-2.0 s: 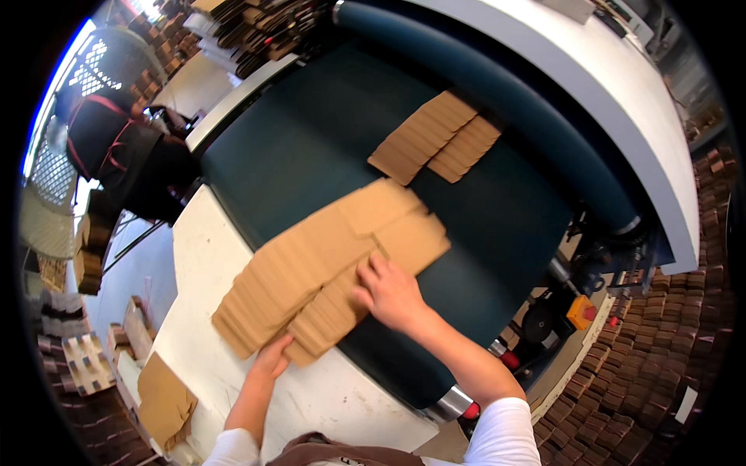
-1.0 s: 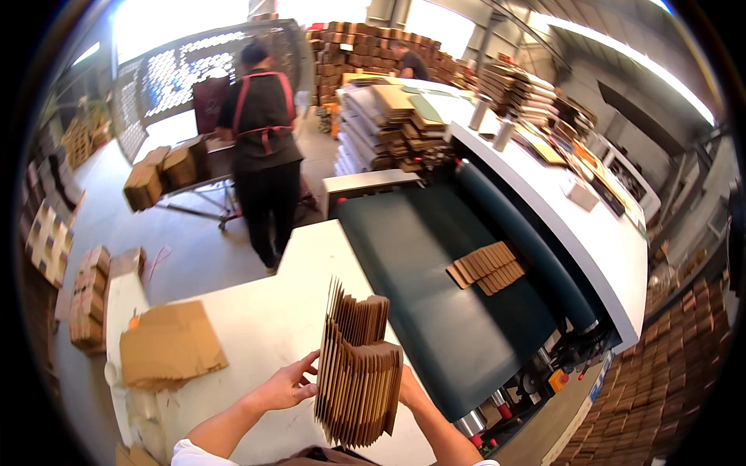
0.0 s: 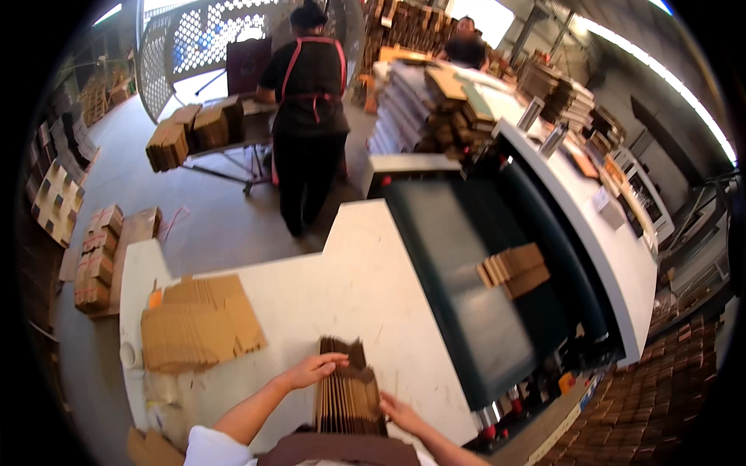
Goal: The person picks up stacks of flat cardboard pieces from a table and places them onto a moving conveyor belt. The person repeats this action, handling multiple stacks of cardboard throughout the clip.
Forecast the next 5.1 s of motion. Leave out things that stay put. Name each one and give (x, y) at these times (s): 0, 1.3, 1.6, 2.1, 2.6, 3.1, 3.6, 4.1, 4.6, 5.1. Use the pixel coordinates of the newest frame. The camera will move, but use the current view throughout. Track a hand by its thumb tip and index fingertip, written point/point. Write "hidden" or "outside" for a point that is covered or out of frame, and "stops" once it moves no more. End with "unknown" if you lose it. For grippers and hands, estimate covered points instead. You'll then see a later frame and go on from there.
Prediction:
stack of flat brown cardboard pieces: (349, 390) (323, 373) (348, 367) (368, 364) (360, 369) (355, 382) (365, 371) (346, 371) (323, 389) (320, 319)
left hand: (340, 367)/(349, 356) (312, 406)/(298, 379) (348, 398)/(341, 376) (366, 391)/(363, 378) (358, 399)/(352, 385) (354, 406)/(355, 400) (354, 391)/(350, 379) (321, 387)/(312, 374) (298, 396)/(295, 378) (296, 324)/(292, 314)
right hand: (379, 401)/(380, 390) (363, 368)/(340, 375) (390, 360)/(370, 367) (397, 303)/(395, 304) (350, 270)/(341, 270) (355, 273)/(342, 271) (401, 338)/(401, 346) (384, 364)/(383, 369) (344, 383)/(339, 373) (333, 308)/(326, 310)

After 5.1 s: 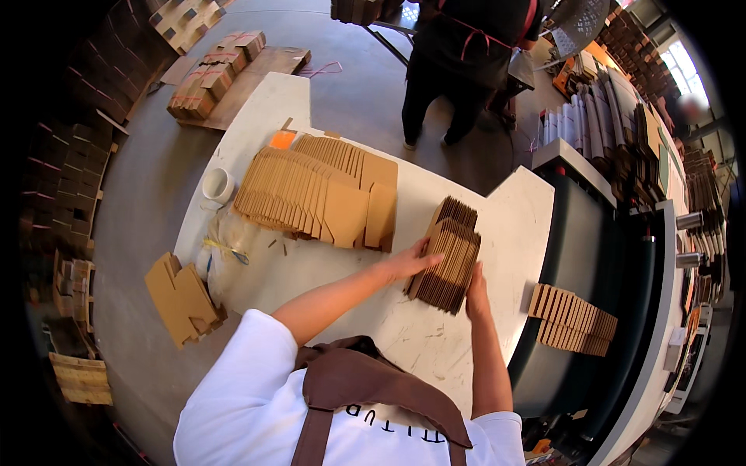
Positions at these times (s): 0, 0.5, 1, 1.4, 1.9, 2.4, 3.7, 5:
stack of flat brown cardboard pieces: (446, 256) (359, 195) (372, 195) (393, 208) stops
stack of flat brown cardboard pieces: (572, 319) (572, 319) (572, 319) (572, 319) (572, 319) (572, 319) (588, 333) (578, 359)
left hand: (440, 257)/(431, 239) (328, 182)/(324, 169) (341, 187)/(332, 158) (397, 313)/(407, 296) (435, 331)/(438, 320) (492, 294)/(486, 294) (566, 327)/(564, 320) (570, 356)/(579, 332)
right hand: (478, 263)/(462, 256) (393, 200)/(392, 199) (404, 234)/(411, 227) (390, 320)/(394, 315) (414, 355)/(416, 348) (455, 382)/(455, 375) (598, 345)/(602, 346) (581, 364)/(571, 353)

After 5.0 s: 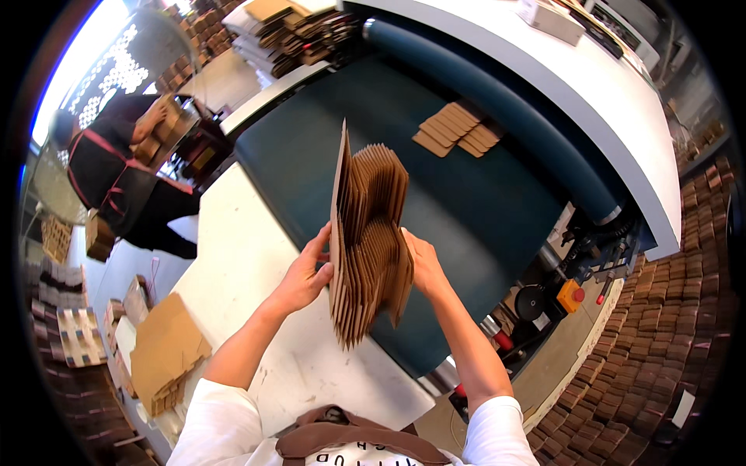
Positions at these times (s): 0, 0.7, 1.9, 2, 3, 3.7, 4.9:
stack of flat brown cardboard pieces: (368, 242) (275, 391) (268, 387) (268, 387) (260, 391) (263, 383) (306, 366)
left hand: (336, 265)/(327, 224) (247, 405)/(249, 377) (256, 416)/(247, 378) (258, 419)/(247, 381) (235, 373)/(259, 363) (247, 407)/(235, 384) (304, 412)/(306, 399)
right hand: (403, 227)/(389, 230) (280, 408)/(299, 387) (281, 403)/(294, 380) (282, 405)/(295, 381) (280, 418)/(302, 385) (283, 390)/(292, 375) (286, 241)/(274, 239)

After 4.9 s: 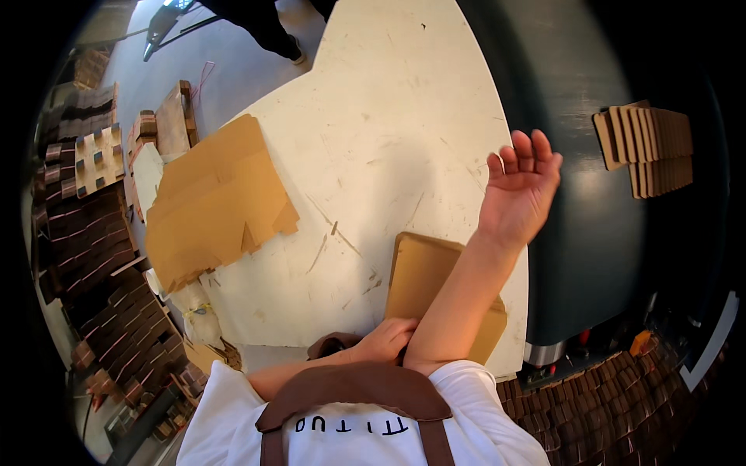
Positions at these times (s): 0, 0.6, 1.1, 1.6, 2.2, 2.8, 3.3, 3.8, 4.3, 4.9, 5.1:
stack of flat brown cardboard pieces: (437, 291) (438, 298) (436, 286) (388, 303) (441, 270) (360, 290) (324, 318) (231, 306) (226, 309) (217, 296) (217, 296)
left hand: (411, 348)/(421, 335) (411, 337)/(433, 329) (409, 344)/(409, 314) (344, 347)/(333, 288) (423, 345)/(415, 310) (318, 328)/(329, 282) (285, 353)/(289, 309) (193, 324)/(202, 312) (202, 350)/(195, 341) (352, 337)/(351, 312) (424, 327)/(428, 302)
right hand: (561, 161)/(535, 136) (585, 241)/(566, 227) (497, 301)/(484, 295) (397, 330)/(390, 292) (498, 291)/(496, 285) (380, 327)/(391, 286) (315, 350)/(326, 312) (221, 324)/(227, 300) (243, 325)/(240, 308) (429, 352)/(437, 337) (453, 355)/(459, 341)

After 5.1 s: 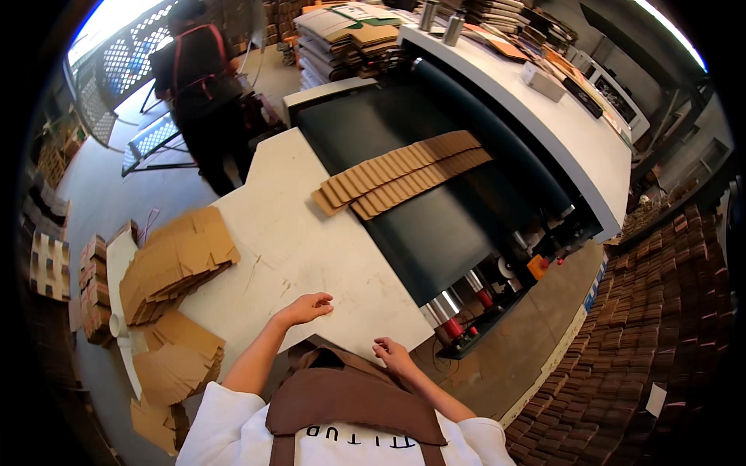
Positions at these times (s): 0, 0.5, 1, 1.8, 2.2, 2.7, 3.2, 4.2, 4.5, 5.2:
stack of flat brown cardboard pieces: (402, 175) (402, 175) (405, 164) (440, 160) (432, 160) (446, 156) (366, 193) (292, 282) (293, 279) (293, 286)
left hand: (330, 309)/(330, 300) (335, 228)/(332, 230) (345, 203)/(342, 204) (433, 175)/(427, 174) (406, 186)/(403, 185) (436, 184)/(425, 156) (343, 208)/(334, 191) (280, 267)/(286, 265) (288, 253)/(303, 244) (281, 310)/(281, 289)
right hand: (374, 347)/(377, 341) (366, 319)/(369, 316) (364, 284)/(365, 283) (476, 151)/(484, 149) (452, 164)/(464, 162) (456, 170)/(448, 167) (391, 187)/(383, 210) (324, 302)/(334, 293) (323, 304)/(335, 294) (325, 291)/(329, 293)

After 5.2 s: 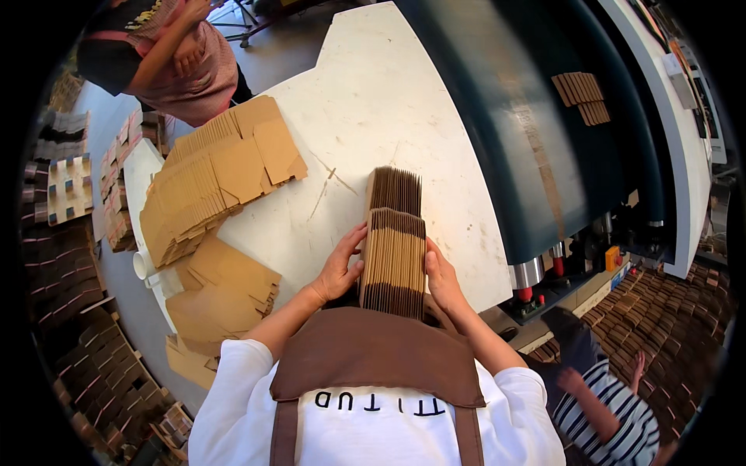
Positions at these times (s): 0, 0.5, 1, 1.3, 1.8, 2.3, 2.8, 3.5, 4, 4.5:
stack of flat brown cardboard pieces: (221, 294) (221, 294) (221, 294) (221, 294) (221, 294) (221, 294) (221, 294) (205, 317) (247, 274) (226, 279)
stack of flat brown cardboard pieces: (393, 245) (423, 235) (431, 229) (420, 234) (428, 233) (411, 233) (351, 248) (249, 273) (277, 248) (268, 252)
left hand: (364, 262)/(364, 229) (425, 260)/(432, 238) (416, 259)/(421, 243) (403, 273)/(409, 268) (418, 262)/(420, 251) (373, 250)/(371, 234) (328, 252)/(328, 230) (184, 315)/(180, 316) (229, 283)/(220, 265) (189, 233)/(210, 204)
right hand: (429, 251)/(423, 239) (479, 227)/(462, 234) (445, 90)/(431, 91) (456, 97)/(442, 96) (480, 150)/(472, 159) (470, 226)/(463, 230) (378, 227)/(376, 214) (269, 253)/(279, 238) (298, 217)/(307, 220) (309, 234)/(317, 239)

